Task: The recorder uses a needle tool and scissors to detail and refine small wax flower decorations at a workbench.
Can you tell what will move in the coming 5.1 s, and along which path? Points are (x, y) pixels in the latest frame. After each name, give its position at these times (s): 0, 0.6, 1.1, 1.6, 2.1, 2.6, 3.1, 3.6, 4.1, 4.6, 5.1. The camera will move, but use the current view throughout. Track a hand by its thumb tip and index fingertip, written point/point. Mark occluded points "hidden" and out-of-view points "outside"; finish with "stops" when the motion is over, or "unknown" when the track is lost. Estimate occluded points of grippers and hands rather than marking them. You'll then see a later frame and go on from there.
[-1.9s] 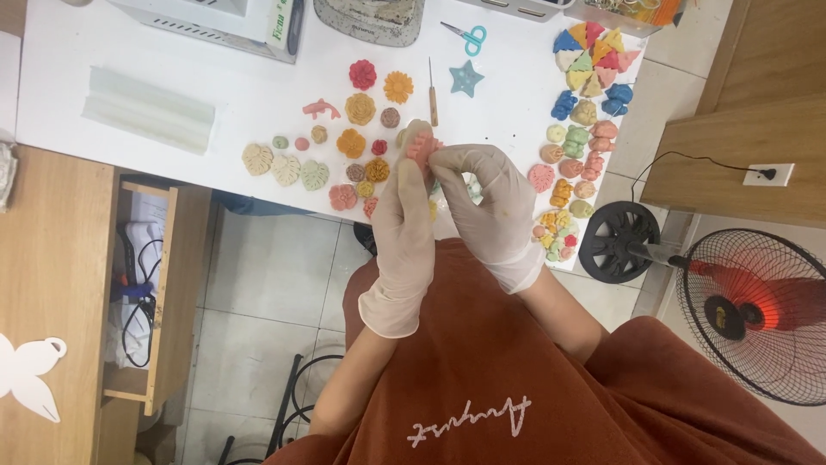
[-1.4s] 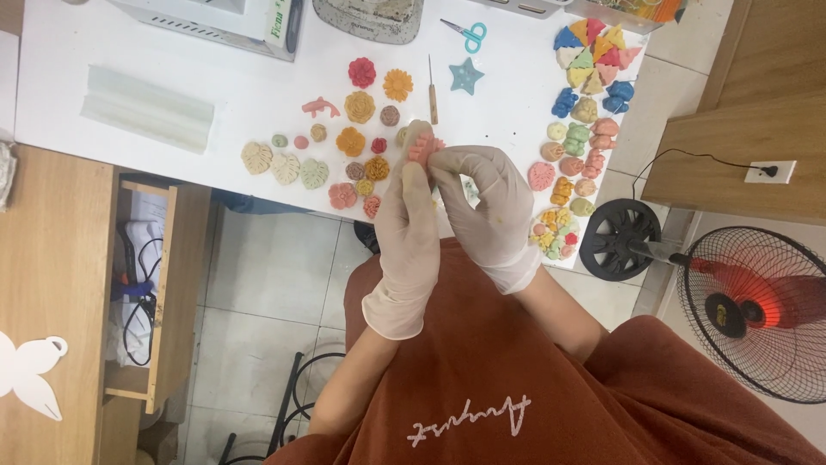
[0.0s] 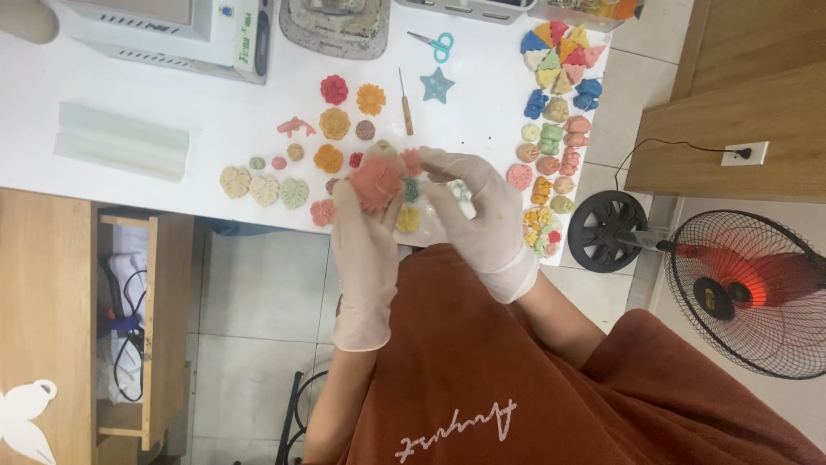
pink wax daisy flower: (376, 182) (358, 215) (355, 201) (395, 199) (395, 223) (398, 228) (391, 226) (389, 223) (388, 218) (387, 215) (389, 225)
wooden-handled needle tool: (407, 110) (400, 85) (440, 101) (566, 270) (530, 331) (525, 339) (523, 342) (505, 335) (492, 327) (483, 321) (498, 335)
short white wick string: (386, 201) (366, 234) (381, 227) (397, 219) (403, 262) (407, 270) (412, 268) (412, 262) (411, 255) stops
left hand: (342, 187)/(372, 158) (297, 219)/(355, 180) (324, 202)/(363, 155) (362, 205)/(402, 165) (378, 245)/(408, 210) (384, 245)/(410, 213) (384, 247)/(406, 208) (385, 242)/(402, 203) (384, 239)/(401, 200) (384, 234)/(401, 197) (336, 236)/(396, 189)
right hand: (433, 182)/(433, 157) (401, 108)/(406, 102) (447, 113)/(444, 93) (548, 278)/(497, 242) (483, 326)/(467, 303) (488, 344)/(465, 306) (467, 298)/(451, 288) (437, 287)/(432, 286) (430, 281)/(424, 282) (415, 278)/(416, 272) (417, 287)/(419, 285)

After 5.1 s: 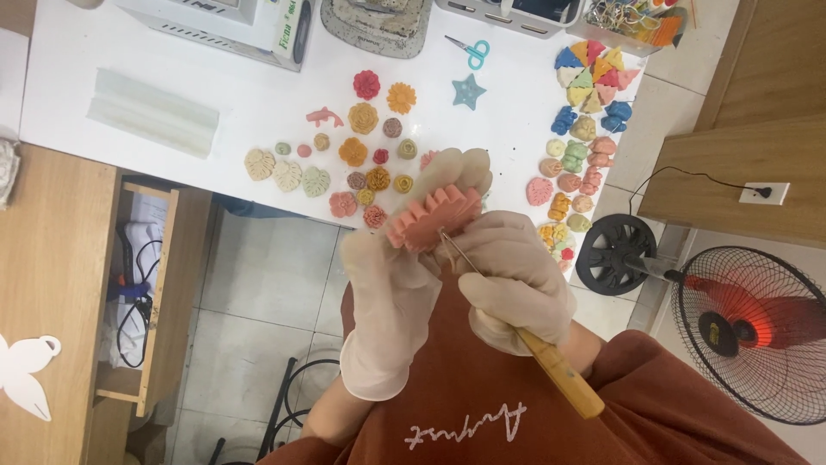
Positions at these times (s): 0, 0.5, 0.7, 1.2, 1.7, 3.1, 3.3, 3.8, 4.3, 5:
pink wax daisy flower: (434, 218) (443, 215) (440, 213) (446, 218) (431, 194) (425, 207) (422, 209) (413, 211) (411, 218) (390, 224)
wooden-handled needle tool: (533, 340) (528, 337) (525, 333) (538, 326) (513, 277) (585, 260) (571, 226) (546, 226) (566, 229) (715, 201)
short white wick string: (448, 251) (452, 249) (449, 246) (454, 250) (437, 217) (468, 210) (471, 207) (456, 196) hidden hidden
left hand: (381, 223)/(443, 182) (379, 210)/(453, 166) (380, 209)/(448, 168) (390, 217)/(454, 178) (375, 196)/(428, 140) (369, 174)/(437, 158) (359, 177)/(438, 158) (459, 218)/(441, 172) (463, 217)/(446, 180) (443, 222)/(431, 182)
right hand: (454, 283)/(460, 281) (456, 271)/(461, 277) (456, 276)/(462, 269) (468, 286)/(472, 264) (452, 242)/(454, 231) (562, 244)/(533, 236) (554, 200)/(526, 203) (523, 197)/(503, 201) (546, 207)/(526, 211) (666, 145)/(650, 127)

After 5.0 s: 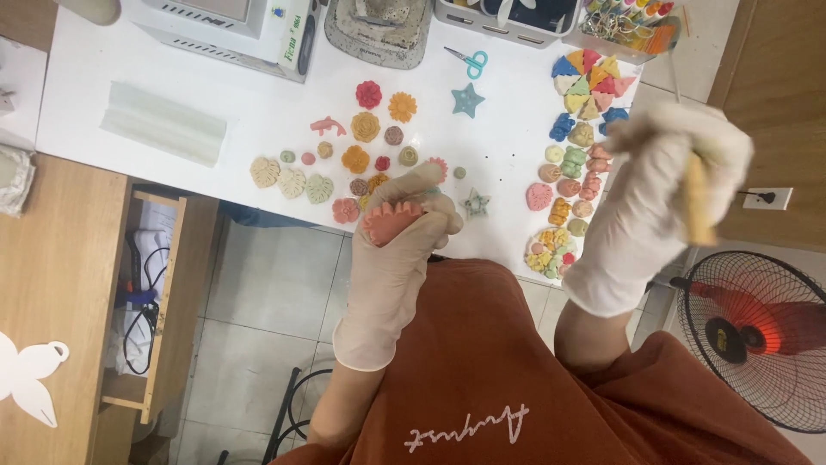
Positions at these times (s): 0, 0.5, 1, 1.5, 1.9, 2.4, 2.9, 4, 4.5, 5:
pink wax daisy flower: (391, 221) (384, 213) (384, 216) (404, 213) (408, 196) (415, 177) (419, 182) (415, 178) (394, 182) (385, 210)
wooden-handled needle tool: (694, 181) (501, 145) (472, 123) (479, 120) stops
small teal scissors: (470, 61) (470, 61) (470, 61) (488, 54) (496, 69) (479, 213) (468, 201) (468, 208) (502, 159) (501, 155)
left hand: (443, 219)/(431, 180) (423, 206)/(420, 193) (422, 206)/(407, 193) (440, 198)/(423, 181) (446, 182)/(429, 163) (452, 169)/(443, 150) (448, 175)/(446, 161) (449, 175)/(446, 159) (430, 180)/(433, 161) (436, 224)/(427, 189)
right hand: (658, 140)/(643, 123) (498, 149)/(502, 129) (480, 111)/(488, 97) (493, 62)/(493, 56) (492, 85)/(493, 88) (472, 228)/(452, 231) (458, 213)/(447, 225) (461, 215)/(451, 224) (497, 172)/(512, 165) (503, 159)/(510, 156)

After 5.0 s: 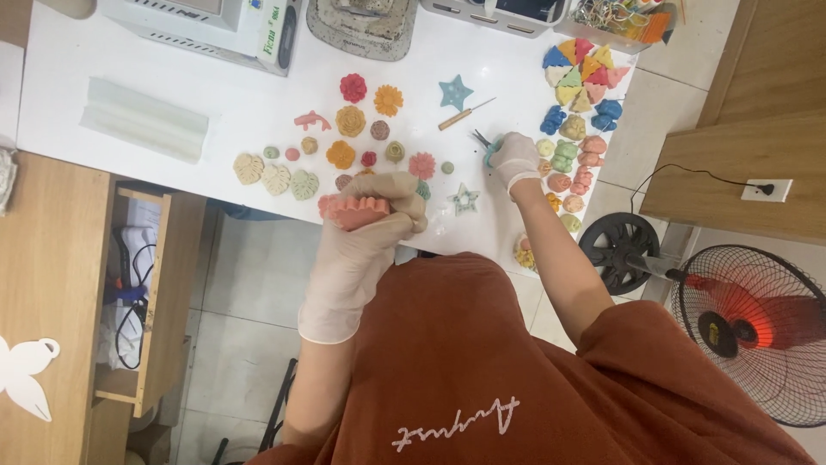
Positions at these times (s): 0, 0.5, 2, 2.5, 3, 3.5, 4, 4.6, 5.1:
pink wax daisy flower: (357, 211) (276, 221) (370, 200) (364, 195) (375, 200) (384, 199) (388, 196) (375, 198) (384, 196)
left hand: (409, 224)/(400, 189) (313, 213)/(294, 196) (313, 181)/(385, 149) (314, 181)/(370, 150) (350, 191)/(383, 164) (387, 185)/(396, 161) (361, 202)/(398, 162) (371, 188)/(384, 162) (381, 209)/(377, 161)
right hand: (492, 152)/(499, 149) (461, 136)/(461, 132) (441, 185)/(433, 171) (415, 211)/(409, 189) (404, 219)/(412, 173) (403, 217)/(411, 176) (405, 216)/(417, 177) (392, 221)/(392, 200) (406, 216)/(407, 205)

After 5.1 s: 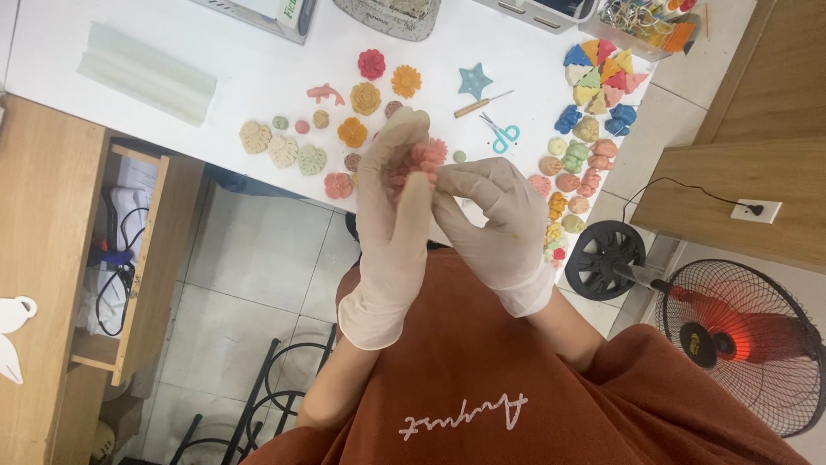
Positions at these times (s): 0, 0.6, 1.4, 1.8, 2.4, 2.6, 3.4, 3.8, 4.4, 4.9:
pink wax daisy flower: (416, 168) (484, 229) (503, 252) (488, 230) (430, 180) (433, 174) (394, 172) (403, 174) (407, 172) (413, 179)
wooden-handled needle tool: (478, 105) (478, 105) (478, 105) (478, 105) (478, 105) (478, 105) (468, 105) (461, 90) (470, 172) (592, 163)
left hand: (414, 180)/(413, 131) (530, 261)/(484, 155) (556, 294)/(506, 183) (540, 279)/(484, 174) (469, 208)/(425, 127) (464, 197)/(426, 124) (347, 153)/(417, 133) (353, 156)/(414, 138) (369, 152)/(413, 132) (361, 150)/(438, 137)
right hand: (433, 192)/(439, 179) (493, 224)/(489, 196) (505, 217)/(494, 184) (501, 238)/(497, 207) (457, 202)/(464, 172) (451, 197)/(461, 161) (478, 100)/(473, 88) (463, 95)/(467, 85) (424, 178)/(419, 141) (531, 162)/(537, 172)

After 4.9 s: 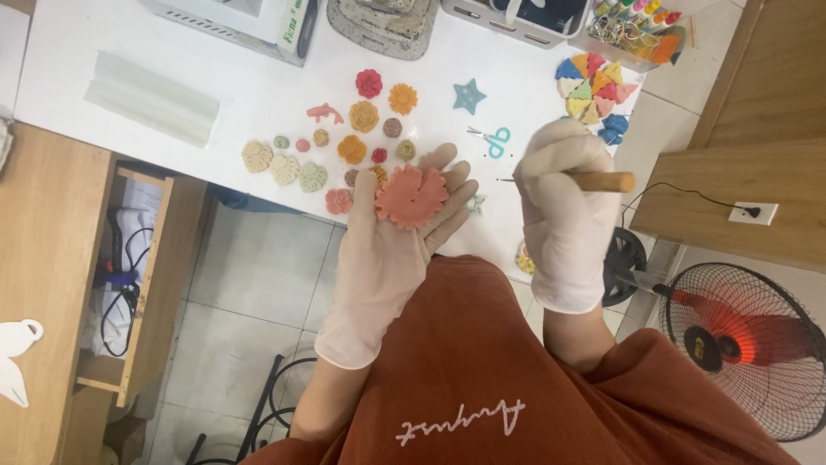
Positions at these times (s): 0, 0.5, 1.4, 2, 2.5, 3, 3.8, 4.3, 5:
pink wax daisy flower: (412, 196) (422, 198) (430, 200) (512, 238) (491, 219) (476, 208) (455, 183) (443, 173) (444, 175)
wooden-handled needle tool: (583, 181) (645, 267) (544, 314) hidden hidden (528, 191) (513, 183) (609, 206) (558, 259)
left hand: (360, 171)/(435, 154) (374, 172)/(449, 155) (364, 173)/(464, 148) (562, 291)/(506, 167) (552, 267)/(479, 145) (510, 263)/(458, 154) (475, 226)/(446, 127) (467, 212)/(417, 122) (468, 214)/(426, 129)
right hand: (525, 179)/(532, 188) (647, 258)/(616, 250) (517, 290)/(514, 294) (557, 203)/(540, 214) (530, 195)/(507, 162) (571, 173)/(545, 194) (550, 170)/(528, 179) (631, 195)/(597, 218) (566, 279)/(541, 252)

